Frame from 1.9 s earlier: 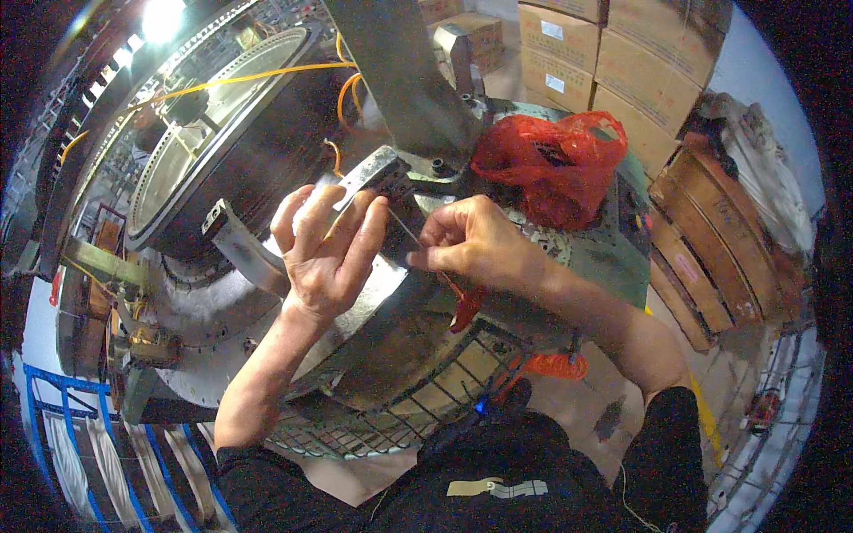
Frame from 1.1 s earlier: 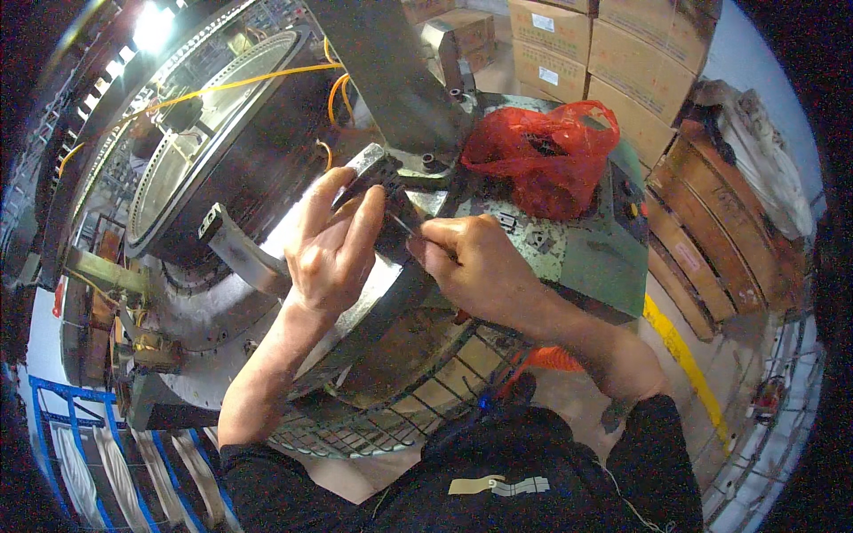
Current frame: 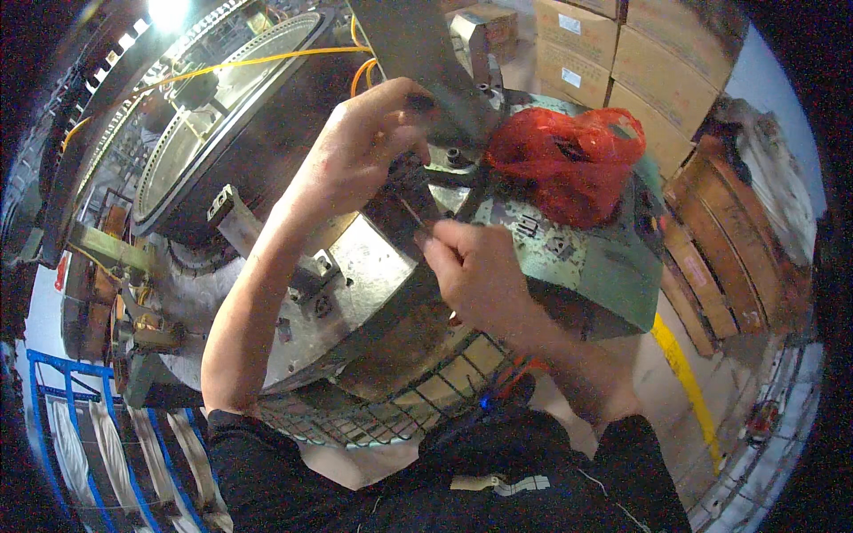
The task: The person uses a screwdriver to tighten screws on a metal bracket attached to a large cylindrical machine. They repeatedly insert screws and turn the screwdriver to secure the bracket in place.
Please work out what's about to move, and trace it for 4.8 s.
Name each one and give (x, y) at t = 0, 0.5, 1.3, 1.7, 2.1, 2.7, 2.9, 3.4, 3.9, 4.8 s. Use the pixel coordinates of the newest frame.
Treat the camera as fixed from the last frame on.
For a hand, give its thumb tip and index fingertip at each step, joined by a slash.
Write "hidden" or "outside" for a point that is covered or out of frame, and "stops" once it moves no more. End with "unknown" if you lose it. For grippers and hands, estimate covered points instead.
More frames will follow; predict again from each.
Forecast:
red T-handle screwdriver: (425, 231) (419, 230) (438, 294) (517, 302) (506, 319) (519, 306) (512, 312) (509, 321) (504, 337) (502, 340)
small metal cam block: hidden hidden (439, 302) (468, 323) (485, 340) (480, 315) (474, 314) (468, 315) stops
left hand: (422, 133)/(428, 117) (408, 115)/(403, 93) (425, 310)/(411, 291) (449, 327)/(442, 302) (482, 342)/(472, 322) (460, 333)/(436, 312) (469, 329)/(443, 310) (465, 323)/(437, 309) (468, 324)/(439, 310) (466, 323)/(445, 310)
right hand: (428, 241)/(437, 250) (410, 239)/(412, 236) (452, 321)/(445, 316) (512, 325)/(505, 306) (484, 346)/(486, 327) (487, 311)/(485, 309) (481, 317)/(479, 315) (476, 331)/(471, 315) (480, 329)/(475, 309) (483, 327)/(482, 312)

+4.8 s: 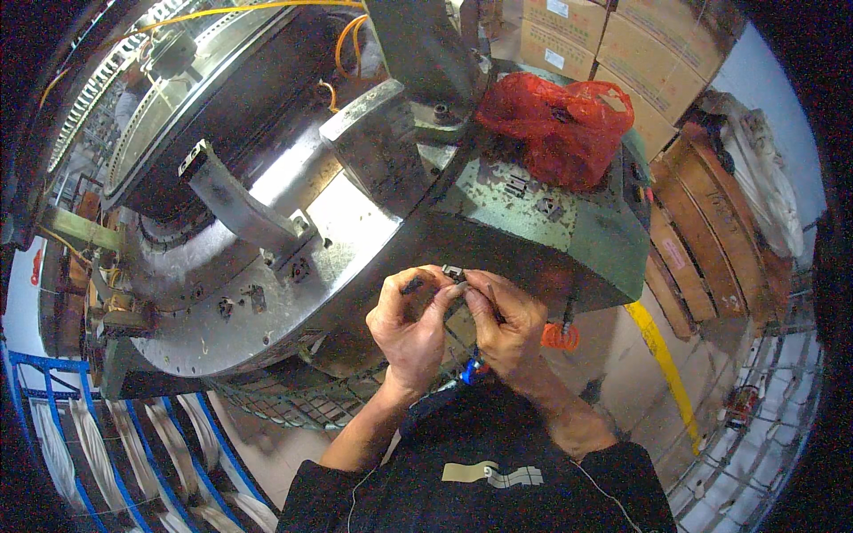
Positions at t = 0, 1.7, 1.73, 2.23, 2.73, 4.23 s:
red T-handle screwdriver: (490, 305) (476, 272) (475, 272) (460, 264) (448, 271) (441, 206)
small metal cam block: (453, 273) (413, 223) (413, 223) (408, 227) (393, 204) hidden
left hand: (452, 287)/(430, 273) (408, 235)/(388, 211) (409, 236)/(389, 212) (408, 239)/(393, 220) (394, 215)/(385, 202) (376, 174)/(380, 161)
right hand: (470, 291)/(468, 276) (474, 305)/(471, 264) (475, 302)/(471, 264) (451, 295)/(464, 262) (414, 352)/(448, 294) (429, 232)/(433, 209)

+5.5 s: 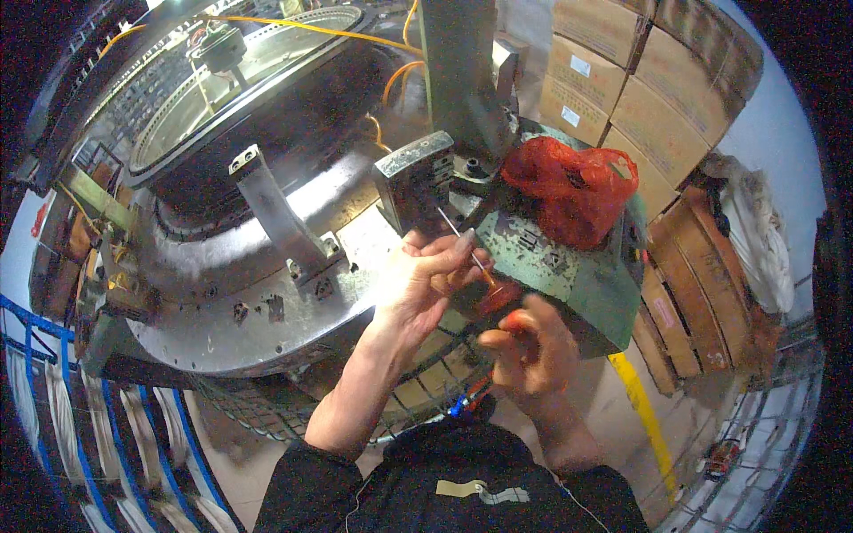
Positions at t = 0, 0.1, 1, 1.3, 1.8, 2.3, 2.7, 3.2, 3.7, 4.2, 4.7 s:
left hand: (463, 244)/(432, 240) (464, 242)/(435, 237) (460, 240)/(430, 232) (459, 242)/(434, 234) (415, 227)/(367, 190) (441, 186)/(375, 120) (439, 190)/(379, 123) (440, 189)/(381, 124) (439, 191)/(381, 125) (439, 193)/(379, 126) (431, 194)/(379, 126)
right hand: (479, 327)/(521, 285) (474, 320)/(504, 287) (478, 339)/(494, 312) (484, 313)/(496, 286) (503, 308)/(487, 284) (499, 282)/(504, 247) (496, 285)/(494, 282) (482, 297)/(502, 274) (468, 319)/(498, 271) (489, 289)/(494, 251) (511, 267)/(494, 261)

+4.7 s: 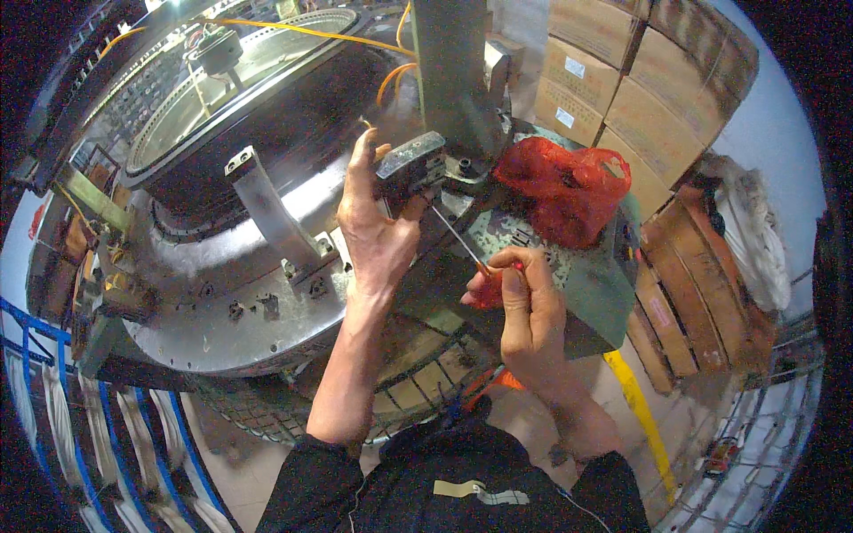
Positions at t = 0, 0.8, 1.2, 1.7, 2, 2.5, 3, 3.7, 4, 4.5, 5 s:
red T-handle screwdriver: (472, 255) (468, 244) (452, 228) (467, 250) (466, 252) (473, 211) (477, 181) (382, 272) (377, 291) (470, 311) (510, 317)
small metal cam block: (236, 312) (236, 312) (236, 312) (236, 312) (236, 312) (236, 312) (237, 312) (239, 311) (254, 330) (453, 344) (488, 342)
left hand: (424, 194)/(373, 127) (436, 190)/(371, 128) (435, 190)/(374, 127) (430, 190)/(376, 130) (428, 195)/(375, 137) (427, 199)/(361, 134) (261, 305)/(240, 284) (248, 315)/(226, 289) (267, 331)/(241, 304) (453, 354)/(441, 314) (487, 354)/(481, 314)
right hand: (503, 264)/(486, 258) (471, 255)/(458, 234) (458, 266)/(451, 224) (450, 263)/(447, 245) (441, 271)/(440, 250) (472, 260)/(472, 211) (458, 181)/(455, 157) (387, 301)/(376, 294) (377, 324)/(370, 313) (464, 342)/(465, 331) (499, 343)/(500, 333)

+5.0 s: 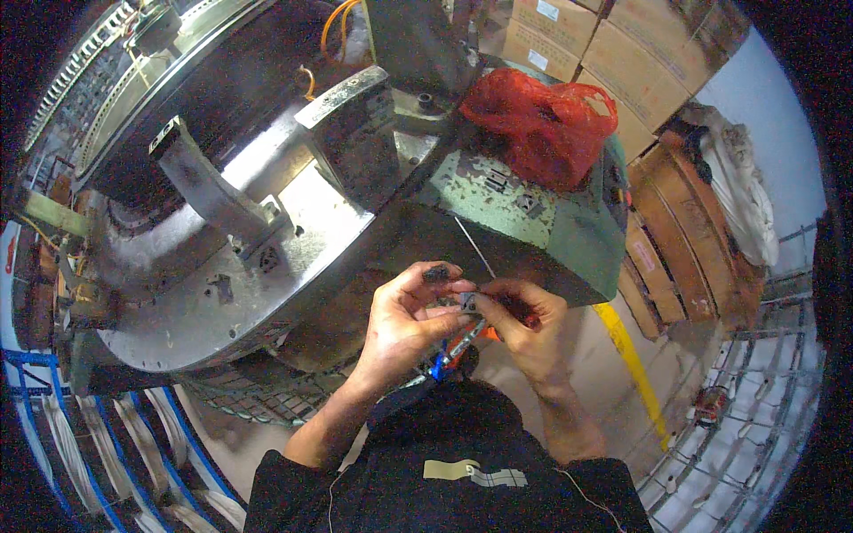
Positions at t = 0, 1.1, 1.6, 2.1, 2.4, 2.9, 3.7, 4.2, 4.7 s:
red T-handle screwdriver: (490, 272) hidden (320, 289) (328, 298) (337, 301) (373, 310) (438, 252) (451, 248) (494, 208)
small metal cam block: (467, 302) hidden hidden (198, 307) stops
small metal cam block: (268, 260) (268, 260) (280, 266) (278, 267) (282, 263) (308, 253) (355, 132) (349, 128) (341, 128)
left hand: (467, 316)/(457, 270) (205, 305)/(188, 287) (199, 303)/(184, 287) (256, 294)/(238, 282) (275, 282)/(252, 271) (313, 267)/(274, 235) (349, 140)/(342, 128) (345, 138)/(334, 126) (345, 139)/(335, 115)
right hand: (479, 302)/(480, 290) (300, 266)/(297, 251) (301, 264)/(282, 244) (295, 267)/(285, 246) (293, 274)/(290, 250) (336, 275)/(327, 254) (414, 189)/(408, 177) (436, 180)/(428, 169) (467, 183)/(480, 164)

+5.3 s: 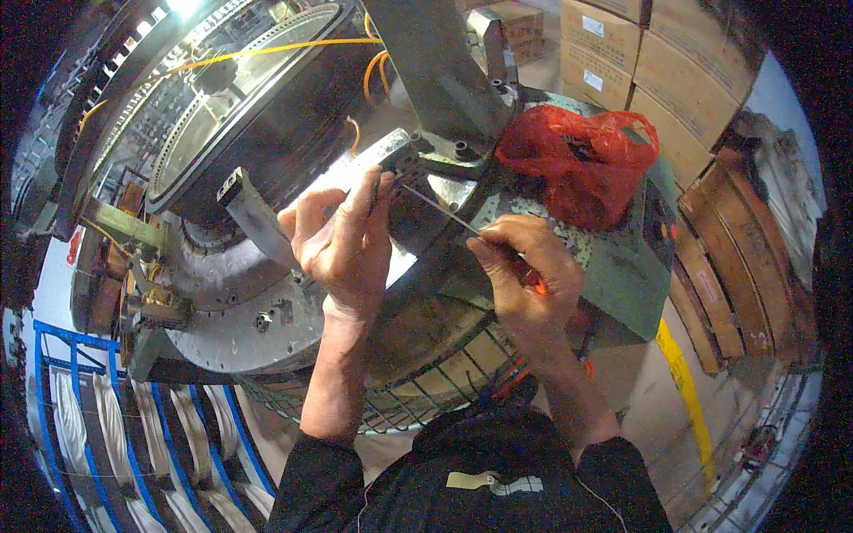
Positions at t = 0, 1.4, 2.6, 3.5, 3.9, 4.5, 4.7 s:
red T-handle screwdriver: (477, 233) (471, 236) (463, 237) (458, 240) (451, 240) stops
left hand: (387, 184)/(377, 169) (379, 189)/(379, 168) (371, 192)/(360, 186) (380, 188)/(372, 187) (380, 184)/(368, 188) (379, 184)/(367, 192) (381, 185)/(371, 199)
right hand: (472, 248)/(487, 234) (461, 240)/(474, 232) (464, 244)/(473, 239) (453, 251)/(464, 243) (448, 259)/(449, 248) (443, 271)/(448, 253) (445, 275)/(442, 255)

